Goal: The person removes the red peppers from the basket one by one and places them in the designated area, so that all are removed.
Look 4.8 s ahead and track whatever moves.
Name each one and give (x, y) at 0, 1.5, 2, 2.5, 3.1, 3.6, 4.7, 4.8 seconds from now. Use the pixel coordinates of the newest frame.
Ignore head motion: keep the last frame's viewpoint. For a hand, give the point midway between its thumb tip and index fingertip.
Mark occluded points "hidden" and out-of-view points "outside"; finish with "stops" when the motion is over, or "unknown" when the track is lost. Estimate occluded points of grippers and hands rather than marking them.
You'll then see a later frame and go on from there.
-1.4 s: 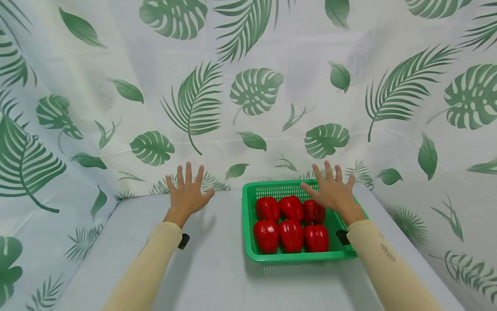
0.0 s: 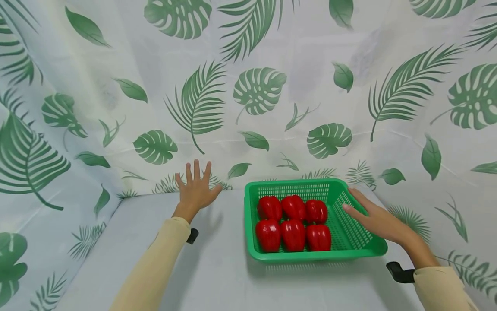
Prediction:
red bell pepper: (269, 209) (269, 209) (269, 209) (269, 209) (273, 209) (276, 209) (275, 193) (272, 192)
left hand: (224, 174) (255, 156) (274, 172) (279, 185) (282, 197) (285, 200) (281, 182) (278, 181)
right hand: (352, 198) (362, 216) stops

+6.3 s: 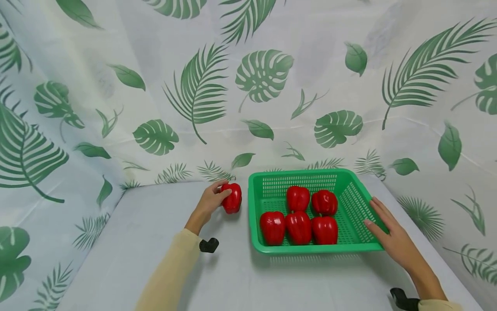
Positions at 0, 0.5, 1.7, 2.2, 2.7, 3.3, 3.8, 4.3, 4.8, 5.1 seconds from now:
red bell pepper: (273, 228) (273, 228) (273, 228) (273, 228) (273, 228) (273, 228) (276, 232) (281, 233) stops
left hand: (237, 185) (235, 190) (228, 174) (240, 160) (272, 172) (289, 193) (297, 214) (296, 227) stops

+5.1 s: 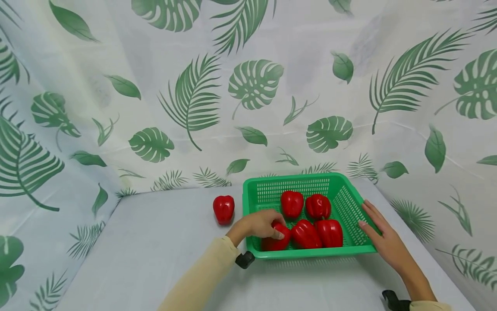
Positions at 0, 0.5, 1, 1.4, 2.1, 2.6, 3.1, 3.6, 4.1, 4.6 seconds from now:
red bell pepper: (276, 237) (279, 230) (275, 219) (264, 214) (229, 214) (221, 227) (218, 235) (220, 236) (217, 232) (217, 232)
left hand: (292, 232) (294, 222) (288, 208) (277, 201) (240, 201) (231, 216) (229, 226) (231, 226) (227, 215) (221, 182)

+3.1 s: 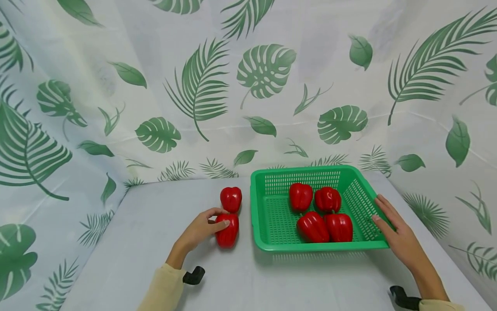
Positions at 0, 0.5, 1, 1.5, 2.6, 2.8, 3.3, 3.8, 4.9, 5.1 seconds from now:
left hand: (237, 219) (239, 219) (234, 207) (229, 174) (284, 157) (292, 161) (304, 169) (306, 181) stops

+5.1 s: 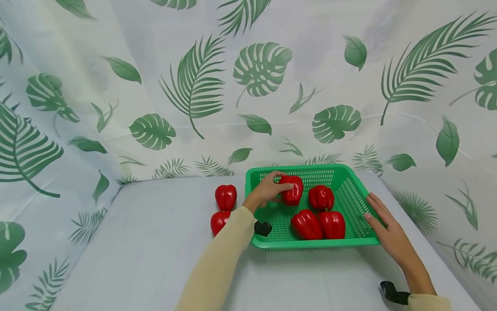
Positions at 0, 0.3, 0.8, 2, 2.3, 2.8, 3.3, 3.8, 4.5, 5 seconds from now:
red bell pepper: (291, 190) (288, 185) (273, 173) (208, 179) (200, 187) (198, 196) (202, 198) stops
left hand: (298, 180) (295, 175) (279, 164) (213, 170) (204, 178) (204, 188) (207, 190) (208, 190) (193, 173) (198, 158)

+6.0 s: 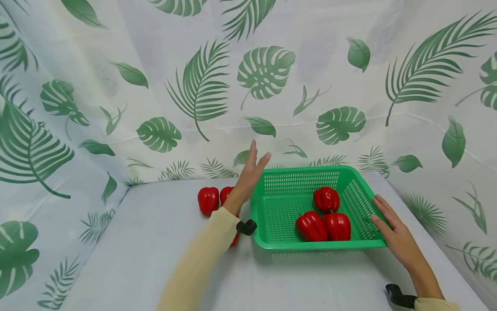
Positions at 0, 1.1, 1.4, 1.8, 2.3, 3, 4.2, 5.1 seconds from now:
red bell pepper: (311, 227) (313, 228) (315, 228) (315, 228) (311, 219) (303, 207) (240, 197) (205, 210)
left hand: (269, 147) (321, 219) (323, 219) (323, 220) (321, 208) (312, 194) (245, 185) (209, 197)

